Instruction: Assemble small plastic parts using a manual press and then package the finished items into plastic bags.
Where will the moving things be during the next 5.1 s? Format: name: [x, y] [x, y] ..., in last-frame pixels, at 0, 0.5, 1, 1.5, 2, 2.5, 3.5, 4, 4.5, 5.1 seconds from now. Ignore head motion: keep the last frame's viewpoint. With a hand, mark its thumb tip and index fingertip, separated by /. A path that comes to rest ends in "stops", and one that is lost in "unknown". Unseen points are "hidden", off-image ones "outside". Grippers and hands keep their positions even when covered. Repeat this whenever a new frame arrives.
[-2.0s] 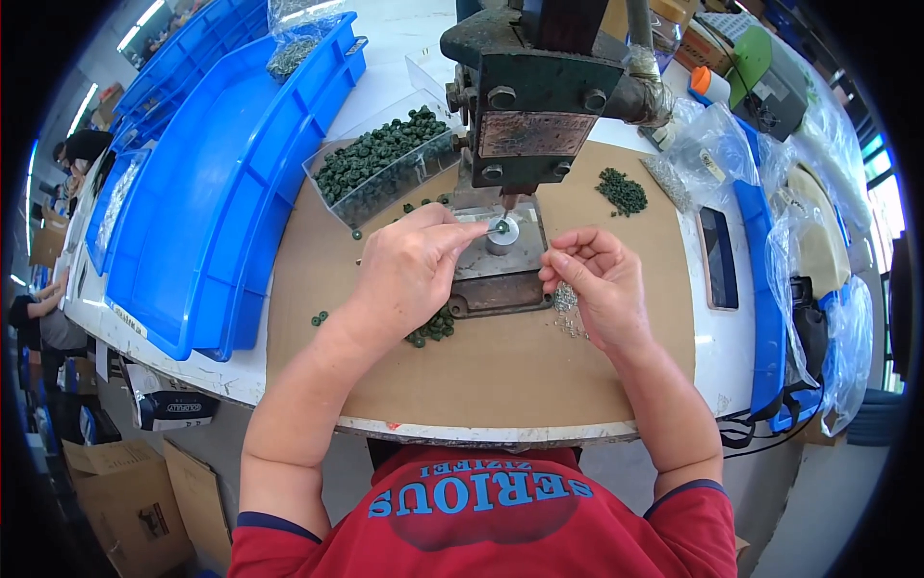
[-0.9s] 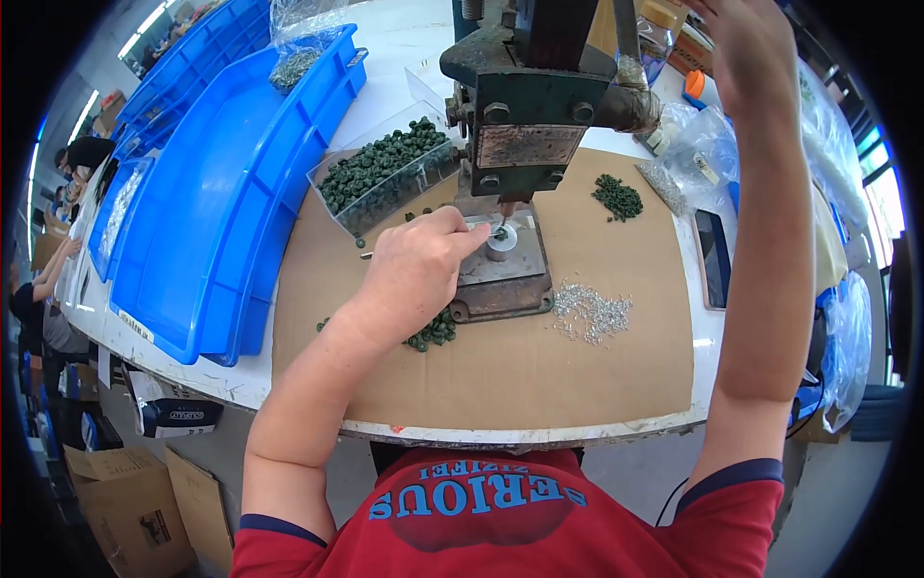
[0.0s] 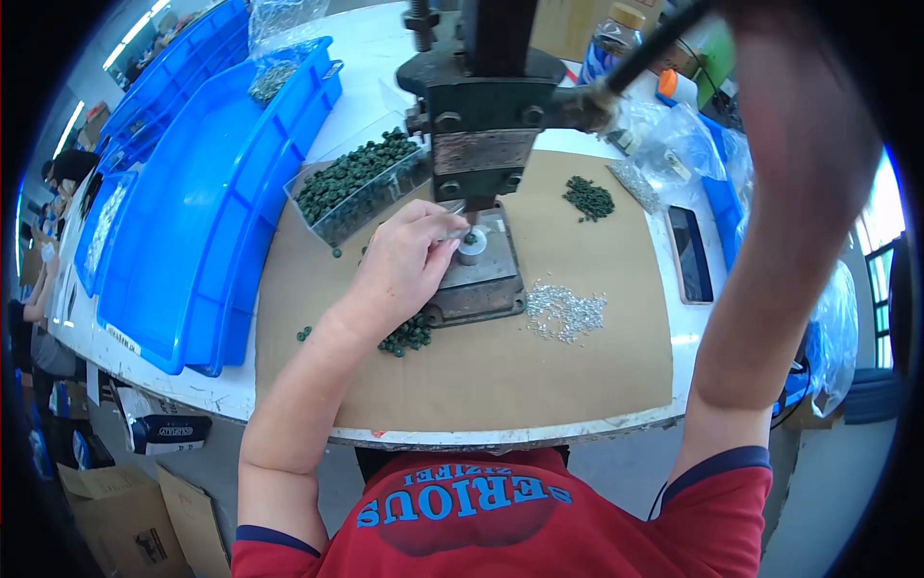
metal tweezers: [442, 221] [403, 222] [306, 262] [281, 318] [305, 312] [357, 289] [435, 218] [437, 226] [409, 225] [456, 284]
metal press lever: [667, 36] [583, 37] stops
round green plastic cap: [471, 238] [427, 243] hidden hidden hidden hidden hidden hidden hidden hidden
round green plastic cap: hidden hidden hidden [305, 334] [331, 311] [382, 283] [475, 239] stops
left hand: [447, 244]/[458, 232] [419, 254]/[422, 242] [326, 291]/[331, 280] [299, 343]/[300, 333] [324, 321]/[327, 313] [376, 289]/[384, 273] [466, 245]/[472, 234] [463, 246]/[465, 242] [425, 250]/[432, 233] [447, 294]/[468, 270]
right hand: [823, 69]/[804, 63] [588, 197]/[581, 194] [595, 226]/[591, 221] [561, 234]/[555, 228] [490, 241]/[488, 240] [488, 244]/[483, 237] [557, 249]/[546, 237] [565, 277]/[559, 270] [554, 266]/[556, 262] [497, 277]/[508, 262]

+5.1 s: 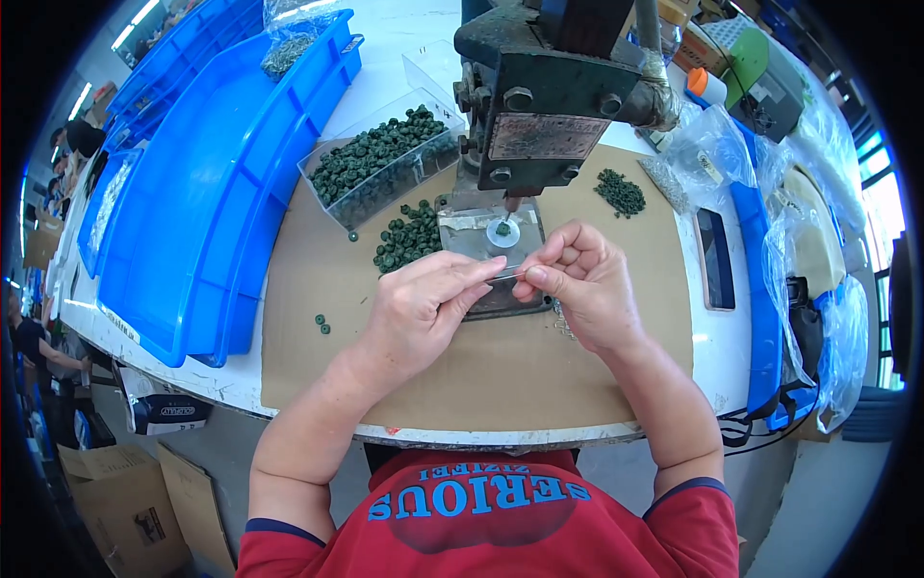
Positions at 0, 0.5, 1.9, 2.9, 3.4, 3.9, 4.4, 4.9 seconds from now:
metal tweezers: [484, 279] [489, 281] [427, 230] [426, 229] [482, 226] [434, 209] [335, 250] [304, 308]
metal press lever: [647, 22] [647, 22] [647, 22] [759, 151] [697, 44] [648, 25] stops
round green plastic cap: [502, 228] [502, 228] [502, 228] [502, 228] [506, 229] [438, 233] hidden hidden
left hand: [473, 289]/[497, 264] [475, 292]/[506, 272] [457, 238]/[475, 229] [463, 240]/[465, 238] [480, 238]/[490, 226] [448, 245]/[450, 234] [351, 285]/[357, 273] [323, 335]/[323, 327]
right hand: [528, 274]/[541, 259] [529, 277]/[542, 262] [555, 251]/[553, 239] unknown

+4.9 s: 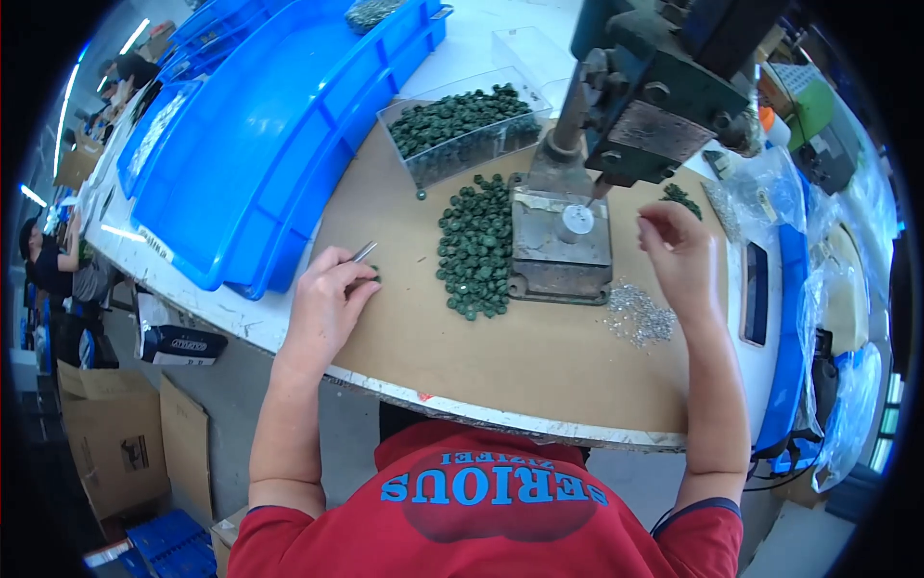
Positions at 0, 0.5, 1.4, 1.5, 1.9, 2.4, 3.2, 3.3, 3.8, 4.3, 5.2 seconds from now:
metal tweezers: [355, 257] [370, 269] [490, 214] [506, 210] [542, 199] [539, 198] [550, 250] [552, 253] [559, 258] [562, 261] [535, 213]
round green plastic cap: [377, 279] [423, 256] [534, 207] [557, 205] [580, 213] stops
left hand: [369, 287]/[372, 280] [386, 280]/[389, 275] [519, 213]/[530, 208] [541, 213]/[550, 208] [562, 223]/[568, 217] [553, 218]/[558, 215] [527, 262]/[559, 233] [533, 263]/[564, 239] [538, 266]/[575, 251] [541, 271]/[575, 258] [532, 221]/[553, 213]
right hand: [646, 229]/[642, 220] [589, 226]/[588, 219] [605, 242]/[591, 220] [613, 243]/[601, 221] [650, 260]/[642, 243] [632, 279]/[629, 275] [601, 252]/[613, 238] [598, 248]/[612, 237] [597, 258]/[609, 250] [596, 257]/[606, 253] [615, 248]/[618, 240]

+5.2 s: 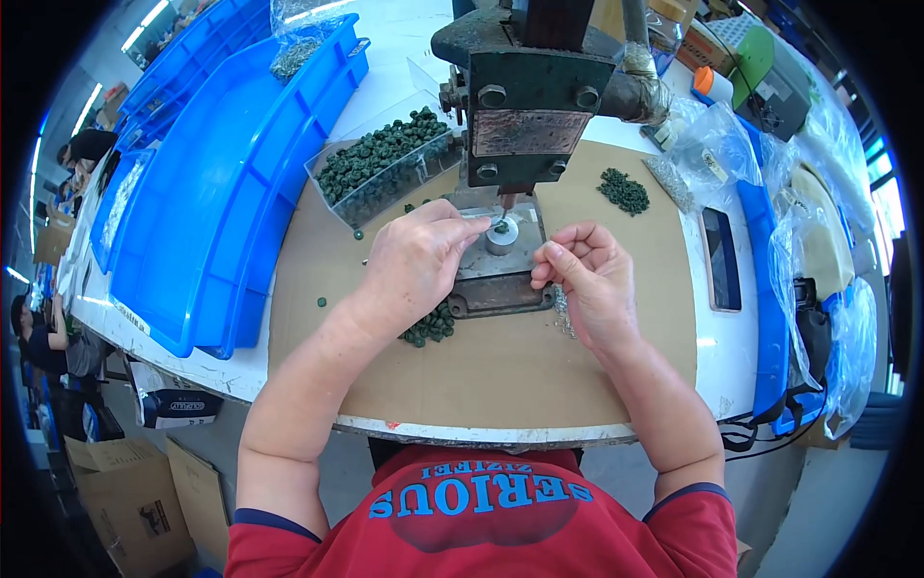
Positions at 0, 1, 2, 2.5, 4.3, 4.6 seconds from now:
metal tweezers: [462, 231] [460, 231] [458, 234] [455, 237] [474, 207] [468, 199]
left hand: [461, 240]/[481, 228] [461, 237]/[483, 224] [465, 241]/[489, 227] [465, 242]/[488, 225] [489, 226]/[500, 216] [474, 228]/[479, 218]
right hand: [549, 248]/[552, 239] [581, 226]/[585, 216] [622, 197]/[623, 189] [619, 203]/[621, 194] unknown

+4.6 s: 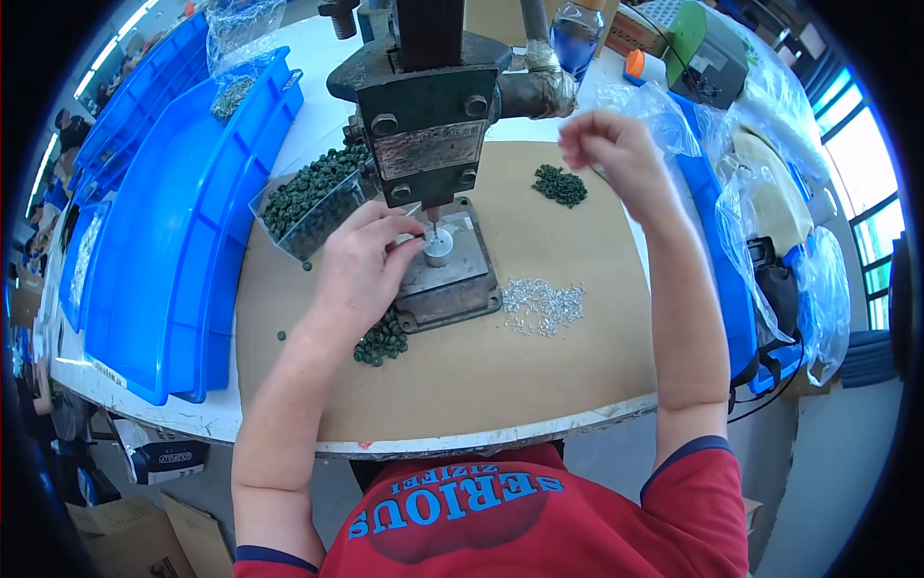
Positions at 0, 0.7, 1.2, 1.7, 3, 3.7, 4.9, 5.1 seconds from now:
metal tweezers: [404, 217] [318, 279] [253, 333] [264, 317] [387, 216] [401, 233] [297, 237] [312, 228]
round green plastic cap: [282, 335] [282, 335] [282, 335] [286, 334] [420, 237] [437, 236] hidden hidden
tiny green plastic insert: hidden [533, 235] [511, 236] [482, 238] [444, 237] hidden hidden hidden
left hand: [413, 244]/[416, 233] [332, 300]/[338, 284] [270, 353]/[270, 340] [286, 341]/[281, 333] [410, 251]/[413, 237] [428, 250]/[427, 242] [309, 249]/[312, 205] [325, 241]/[329, 213]
right hand: [586, 146]/[562, 141] [564, 236]/[553, 234] [546, 237]/[541, 231] [493, 244]/[487, 234] [466, 228]/[455, 216] [533, 267]/[523, 261] [532, 261]/[528, 254] [529, 260]/[526, 253]

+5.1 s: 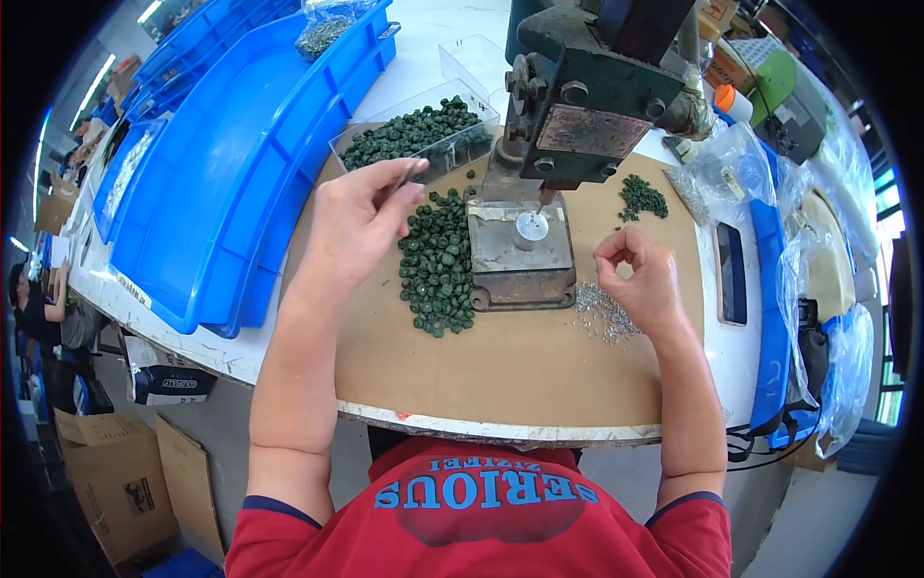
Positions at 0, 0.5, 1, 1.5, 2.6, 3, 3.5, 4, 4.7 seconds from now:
metal tweezers: [400, 181] [472, 162] [479, 162] [429, 237] [462, 279] [455, 254] [507, 224] [500, 218] [445, 221]
round green plastic cap: hidden hidden hidden [478, 218] hidden hidden hidden [533, 222] [531, 223]
left hand: [411, 197]/[421, 170] [460, 175]/[461, 171] [464, 167]/[462, 169] [464, 222]/[475, 209] [502, 260]/[506, 231] [489, 259]/[499, 232] [503, 231]/[517, 216] [516, 228]/[516, 222] [454, 238]/[479, 207]
right hand: [605, 266]/[605, 258] [607, 265]/[603, 256] [606, 267]/[600, 260] [591, 263]/[580, 250] [558, 240]/[554, 226] [550, 229]/[547, 219] [553, 229]/[547, 223] [574, 238]/[569, 237] [611, 252]/[616, 253]

